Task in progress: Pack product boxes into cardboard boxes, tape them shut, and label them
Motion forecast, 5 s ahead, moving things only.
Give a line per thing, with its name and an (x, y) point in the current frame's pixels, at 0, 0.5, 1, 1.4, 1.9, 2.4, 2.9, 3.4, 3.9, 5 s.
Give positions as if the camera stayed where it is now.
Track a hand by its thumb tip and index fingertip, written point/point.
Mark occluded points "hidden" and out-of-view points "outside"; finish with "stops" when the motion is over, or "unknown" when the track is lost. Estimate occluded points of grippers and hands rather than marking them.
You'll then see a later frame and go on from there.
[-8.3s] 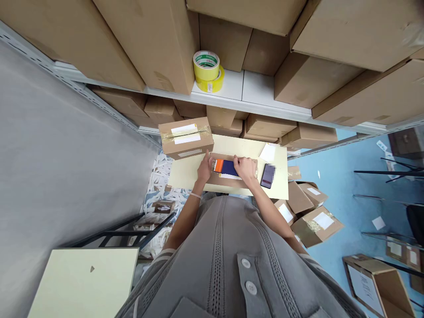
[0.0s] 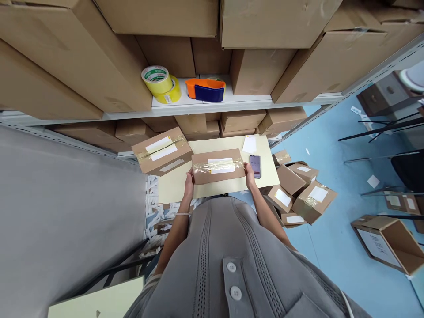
brown cardboard box with white labels: (219, 166) (221, 171) (219, 171) (218, 170) (219, 172) (218, 174) (214, 167) (211, 162) stops
left hand: (187, 170)/(196, 166) (184, 168)/(198, 167) (182, 164)/(198, 166) (183, 172)/(194, 169) (180, 175)/(194, 174) (180, 172)/(194, 174) (193, 165)/(196, 165) (197, 165)/(194, 165) (196, 164)/(192, 166) (206, 151)/(187, 144)
right hand: (248, 163)/(241, 161) (253, 157)/(241, 163) (243, 149)/(235, 156) (250, 159)/(236, 161) (252, 159)/(241, 164) (246, 154)/(237, 161) (231, 158)/(229, 161) (226, 157)/(229, 160) (245, 149)/(249, 142) (261, 137)/(261, 140)

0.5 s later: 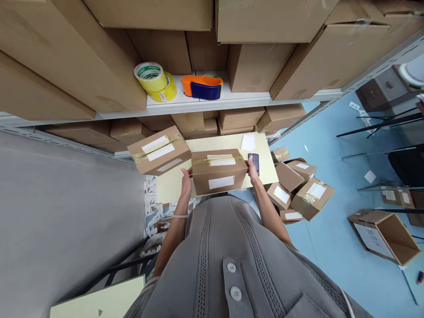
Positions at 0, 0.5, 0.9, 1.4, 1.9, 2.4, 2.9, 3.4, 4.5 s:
brown cardboard box with white labels: (219, 170) (217, 170) (217, 169) (217, 171) (217, 174) (212, 167) (210, 162) stops
left hand: (181, 168)/(196, 167) (180, 164)/(196, 165) (181, 172)/(193, 168) (178, 174)/(192, 174) (177, 172)/(193, 174) (191, 164)/(194, 165) (195, 164)/(192, 165) (194, 163)/(190, 165) (203, 150)/(184, 143)
right hand: (251, 156)/(239, 161) (242, 148)/(234, 155) (248, 158)/(234, 159) (250, 157)/(239, 162) (244, 152)/(236, 159) (229, 156)/(227, 159) (225, 156)/(227, 158) (244, 147)/(247, 140) (260, 135)/(260, 138)

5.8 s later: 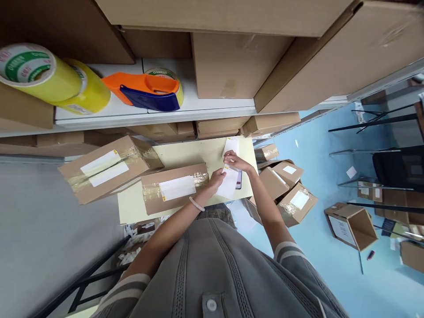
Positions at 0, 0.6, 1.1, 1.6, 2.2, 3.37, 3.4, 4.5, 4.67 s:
white label with yellow mark: (227, 184) (228, 186) (212, 202) (192, 216) (119, 241) outside outside outside outside
strip of white labels: (231, 151) (232, 150) (228, 160) stops
left hand: (229, 173)/(227, 172) (223, 178)/(219, 182) (211, 192)/(211, 190) (191, 204)/(193, 201) (112, 222)/(123, 208) outside outside outside outside
right hand: (223, 162)/(224, 165) (237, 145)/(238, 150) (233, 157)/(229, 159) (205, 203)/(204, 206) (103, 257)/(132, 241) outside outside outside outside

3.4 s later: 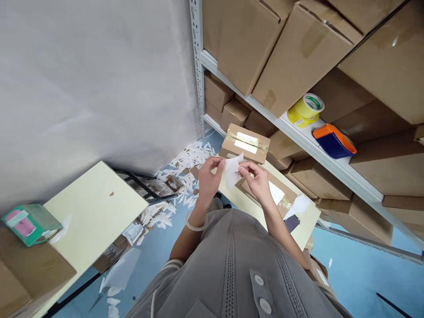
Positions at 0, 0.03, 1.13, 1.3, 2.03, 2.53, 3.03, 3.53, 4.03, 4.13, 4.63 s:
white label with yellow mark: (231, 170) (230, 169) (125, 185) (128, 188) (197, 161) (274, 167) (313, 189) (293, 194) (273, 203) (271, 206) (269, 205)
white label backing paper: hidden hidden (199, 149) (189, 153) hidden hidden hidden hidden hidden hidden hidden
left hand: (224, 162)/(225, 164) (220, 160)/(221, 162) (110, 197)/(119, 195) (109, 199)/(119, 199) (195, 162)/(197, 162) (279, 181)/(277, 176) (298, 203)/(296, 186) (282, 176)/(281, 177) (266, 192)/(260, 191) (263, 195)/(257, 194) (260, 195)/(257, 193)
right hand: (240, 168)/(238, 172) (238, 168)/(237, 172) (205, 146)/(205, 149) (195, 149)/(191, 143) (220, 163)/(215, 161) (290, 176)/(279, 176) (319, 196)/(310, 200) (307, 207)/(303, 206) (286, 210)/(286, 218) (282, 211)/(281, 218) (281, 210)/(279, 216)

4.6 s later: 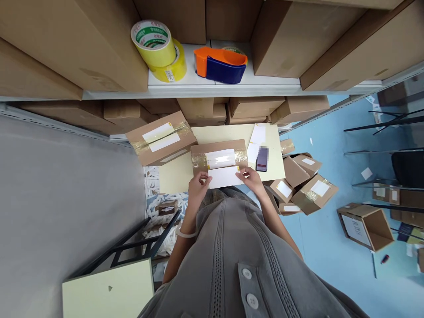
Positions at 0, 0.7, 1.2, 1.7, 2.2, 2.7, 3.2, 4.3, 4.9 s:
brown cardboard box with white labels: (220, 159) (220, 159) (220, 159) (220, 159) (220, 159) (220, 159) (220, 159) (225, 157) (147, 141)
white label with yellow mark: (225, 177) (220, 159) (221, 158) (221, 158) (221, 158) (221, 160) (222, 160) (225, 158) (139, 132)
left hand: (211, 177)/(208, 178) (209, 160)/(206, 156) (209, 160)/(207, 155) (209, 160)/(207, 155) (215, 161)/(208, 154) (210, 164)/(199, 152) (208, 166)/(208, 155) (194, 171)/(192, 164) (80, 168)/(90, 158)
right hand: (235, 173)/(240, 176) (234, 156)/(236, 159) (234, 155)/(235, 157) (234, 156)/(235, 157) (237, 155)/(237, 150) (237, 158)/(233, 150) (236, 161)/(239, 148) (256, 152)/(253, 147) (192, 118)/(191, 105)

